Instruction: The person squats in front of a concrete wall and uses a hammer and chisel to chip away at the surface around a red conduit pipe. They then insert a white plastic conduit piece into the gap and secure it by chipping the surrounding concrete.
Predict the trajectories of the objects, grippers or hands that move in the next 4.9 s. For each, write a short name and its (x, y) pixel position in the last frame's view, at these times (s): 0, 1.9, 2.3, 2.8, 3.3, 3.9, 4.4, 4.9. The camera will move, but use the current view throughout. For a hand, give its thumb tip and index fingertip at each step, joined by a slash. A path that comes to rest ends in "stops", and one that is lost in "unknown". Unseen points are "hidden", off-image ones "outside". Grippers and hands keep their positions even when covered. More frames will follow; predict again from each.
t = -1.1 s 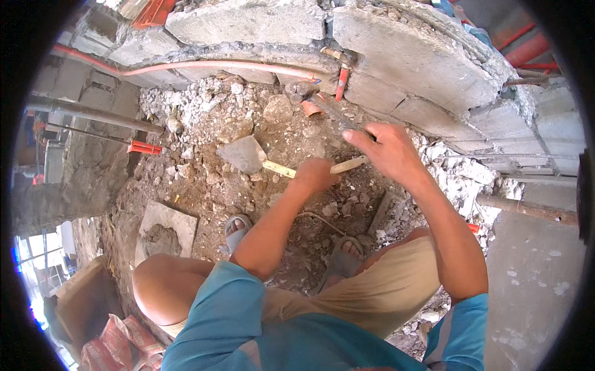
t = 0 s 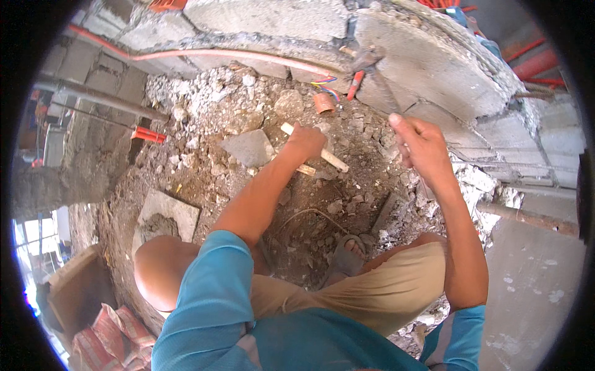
metal hammer with pale grip: (389, 100) (427, 93) (430, 90) (426, 88) (414, 90) (400, 101) (396, 102) (395, 99)
white plastic pipe piece: (316, 148) (306, 156) stops
crumpled brownish wad of paper: (349, 52) (349, 51) (351, 47) (338, 48) (241, 114) (324, 74) (333, 56) (331, 57)
left hand: (314, 150)/(315, 146) (360, 64)/(357, 68) (362, 56)/(360, 63) (349, 58)/(350, 62) (250, 104)/(253, 110) (317, 88)/(315, 77) (330, 59)/(321, 58) (329, 61)/(315, 62)
right hand: (391, 117)/(398, 145) (408, 104)/(411, 136) (411, 99)/(412, 131) (408, 96)/(407, 128) (408, 101)/(409, 128) (397, 113)/(403, 140) (393, 114)/(401, 142) (393, 111)/(400, 136)

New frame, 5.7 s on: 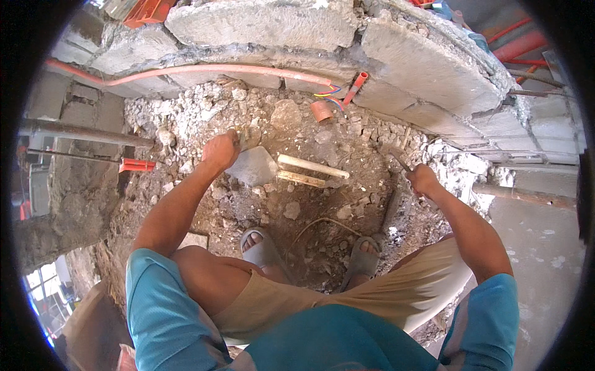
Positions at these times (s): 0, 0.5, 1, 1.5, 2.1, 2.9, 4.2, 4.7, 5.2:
metal hammer with pale grip: (406, 168) (377, 188) stops
crumpled brownish wad of paper: (246, 138) (245, 142) (246, 143) (248, 157) (248, 157) (248, 157) (248, 157) (252, 148) (289, 115)
left hand: (235, 145)/(232, 139) (234, 153)/(233, 150) (231, 148)/(228, 146) (226, 155)/(221, 151) (212, 194)/(201, 190) (214, 199)/(204, 196) (225, 180)/(224, 171) (249, 158)/(246, 154) (275, 126)/(277, 114)
right hand: (403, 175)/(413, 181) (379, 196)/(389, 199) (370, 206)/(381, 204) (378, 106)/(382, 105) (357, 79)/(360, 77) (356, 79)/(355, 73) (358, 76)/(355, 72) (363, 83)/(355, 79) (371, 94)/(366, 78)

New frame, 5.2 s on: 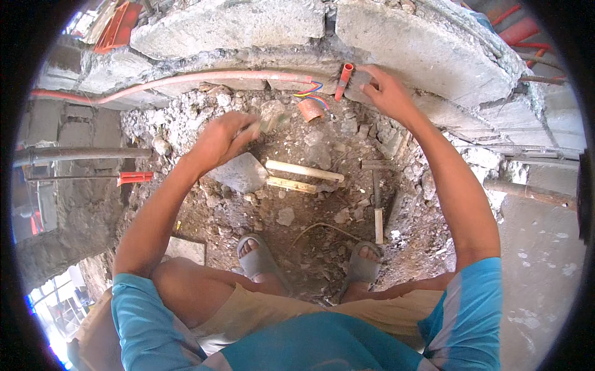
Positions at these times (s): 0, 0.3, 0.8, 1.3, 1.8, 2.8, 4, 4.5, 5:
crumpled brownish wad of paper: (266, 122) (316, 56) (338, 56) (338, 53) (329, 53) (342, 57) (335, 66) (332, 65) (328, 65)
left hand: (254, 134)/(256, 120) (310, 56)/(311, 54) (335, 48)/(328, 49) (331, 45)/(318, 50) (330, 43)/(319, 46) (346, 54)/(335, 54) (345, 66)/(342, 62) (346, 62)/(334, 69) (341, 62)/(331, 67)
right hand: (363, 89)/(358, 71) (368, 123)/(365, 113) (371, 122)/(371, 117) (375, 126)/(375, 125) (375, 123)/(375, 122) (342, 85)/(343, 65) (344, 86)/(339, 68) stops

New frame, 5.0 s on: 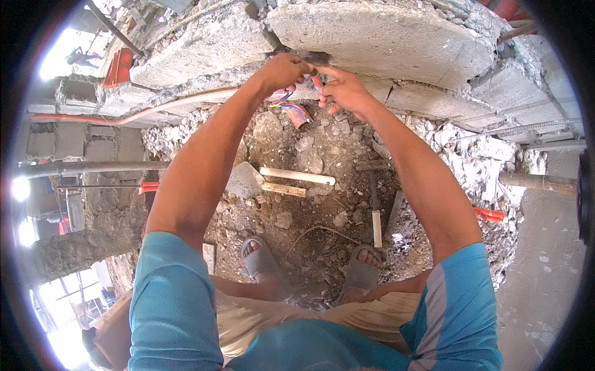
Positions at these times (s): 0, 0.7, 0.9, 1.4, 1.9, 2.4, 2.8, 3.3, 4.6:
metal hammer with pale grip: (375, 197) (375, 197) (375, 197) (375, 197) (375, 197) (375, 197) (375, 197) (375, 197) (383, 179)
crumpled brownish wad of paper: (312, 70) (313, 69) (312, 71) (314, 72) (318, 74) (312, 74) (306, 74) (299, 75) (299, 75)
left hand: (313, 66)/(309, 73) (316, 71)/(307, 64) (312, 64)/(303, 71) (316, 73)/(315, 77) (318, 77)/(310, 75) (318, 79)/(312, 80) (318, 79)/(309, 70) (183, 229)/(189, 225) (171, 187)/(169, 188)
right hand: (323, 92)/(319, 73) (325, 84)/(317, 70) (325, 87)/(318, 70) (324, 90)/(317, 72) (321, 90)/(317, 79) (313, 129)/(307, 116) (357, 153)/(369, 152) (396, 204)/(405, 207) (382, 190)/(387, 178)

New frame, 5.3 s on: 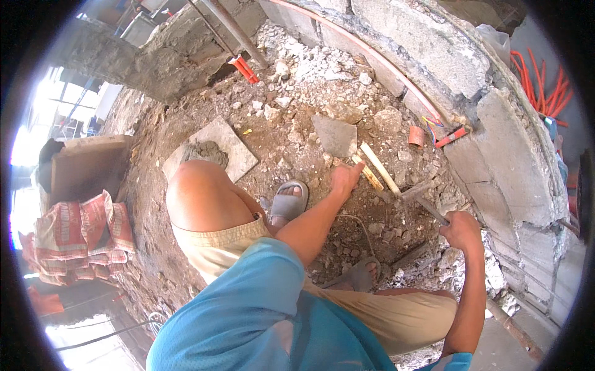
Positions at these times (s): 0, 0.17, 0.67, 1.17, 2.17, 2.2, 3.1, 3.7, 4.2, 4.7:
metal hammer with pale grip: (437, 214) (434, 217) (436, 221) (438, 221) (441, 209) (442, 212) (439, 203) (442, 200) (451, 193) (471, 185)
white plastic pipe piece: (380, 168) (380, 168) (380, 168) (380, 168) (382, 173) (382, 175) (381, 132) (416, 180) (417, 191) (434, 183)
trowel with yellowish handle: (350, 151) (348, 152) (332, 140) (284, 117) (314, 125) stops
left hand: (366, 164)/(356, 176) (366, 161)/(358, 170) (345, 151)/(344, 156) (289, 129)/(280, 132) (378, 165)/(375, 175) (378, 167)/(375, 176) (380, 127)/(379, 131) (406, 166)/(412, 170) (410, 181)/(412, 185) (422, 193)/(419, 201)
right hand: (443, 231)/(451, 227) (441, 233)/(448, 229) (443, 234)/(449, 230) (445, 236)/(452, 233) (448, 221)/(454, 215) (448, 223)/(455, 217) (439, 213)/(442, 222) (439, 204)/(452, 210) (444, 200)/(452, 210) (461, 190)/(460, 199)

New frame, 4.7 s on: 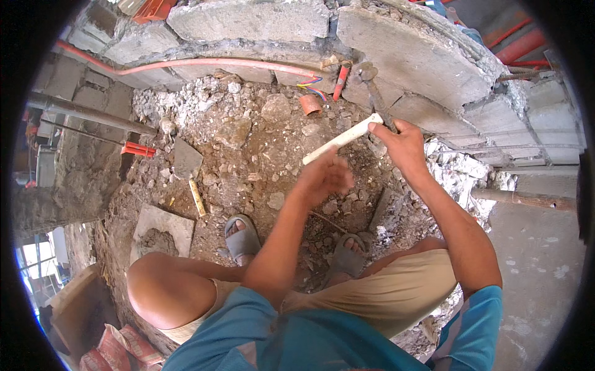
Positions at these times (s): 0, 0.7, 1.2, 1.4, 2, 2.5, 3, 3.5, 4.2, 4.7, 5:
metal hammer with pale grip: (384, 113) (408, 107) (399, 130) (394, 137) (392, 137) (388, 134) (375, 135) (380, 125) (363, 147) (364, 141) (362, 150)
white plastic pipe piece: (342, 139) (324, 114) (313, 95) (317, 94) (329, 84) (329, 79) (324, 80) stops
left hand: (340, 155)/(343, 163) (325, 125)/(316, 112) (306, 103)/(304, 89) (310, 101)/(306, 86) (319, 90)/(315, 77) (320, 85)/(311, 74) (317, 86)/(309, 76) stops
right hand: (373, 126)/(381, 134) (404, 110)/(400, 134) (397, 132)/(406, 146) (390, 139)/(400, 149) (390, 141)/(402, 146) (385, 139)/(397, 141) (370, 139)/(385, 138) (373, 130)/(389, 131) (361, 146)/(374, 137) (364, 140)/(377, 132) (360, 157)/(371, 144)

